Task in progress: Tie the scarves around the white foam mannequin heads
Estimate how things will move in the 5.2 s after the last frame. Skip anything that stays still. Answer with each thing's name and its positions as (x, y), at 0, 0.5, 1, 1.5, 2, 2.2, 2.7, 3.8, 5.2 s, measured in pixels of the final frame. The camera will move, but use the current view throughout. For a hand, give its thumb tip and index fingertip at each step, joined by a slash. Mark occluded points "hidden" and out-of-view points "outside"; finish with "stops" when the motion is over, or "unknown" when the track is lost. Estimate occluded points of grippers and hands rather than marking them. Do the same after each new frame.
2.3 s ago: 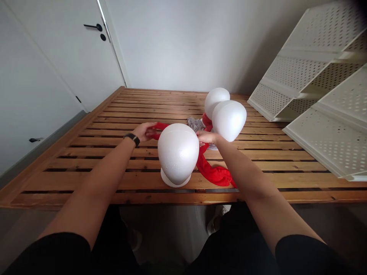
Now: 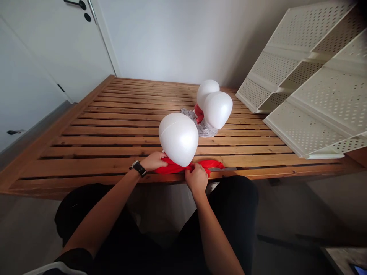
white foam mannequin head: (178, 140) (178, 140) (178, 140) (178, 140) (176, 137) (176, 137) (171, 142) (165, 150) (175, 146)
red scarf: (175, 168) (165, 162) (157, 164) (162, 164) (170, 180) (168, 187) (141, 177) hidden (161, 167)
left hand: (168, 166)/(171, 163) (151, 154)/(152, 152) (140, 163)/(144, 162) (158, 167)/(160, 164) (177, 205)/(172, 212) (171, 229)/(166, 232) (134, 191)/(133, 196) unknown
right hand: (190, 169)/(191, 166) (190, 169)/(193, 164) (179, 172)/(188, 162) (175, 167)/(188, 159) (179, 161)/(183, 155) (178, 160)/(184, 156) (173, 171)/(187, 151) (162, 151)/(177, 125) (166, 175)/(176, 158)

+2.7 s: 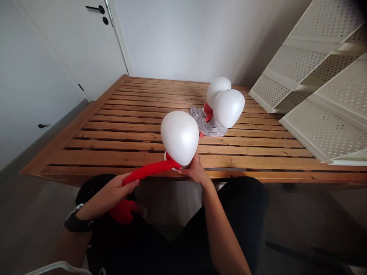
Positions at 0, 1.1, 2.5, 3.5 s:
white foam mannequin head: (179, 138) (171, 144) (182, 141) (240, 130)
red scarf: (150, 170) hidden (169, 163) (192, 160)
right hand: (180, 167)/(195, 149) (171, 146)/(187, 121) (173, 171)/(183, 155) (222, 146)/(230, 141)

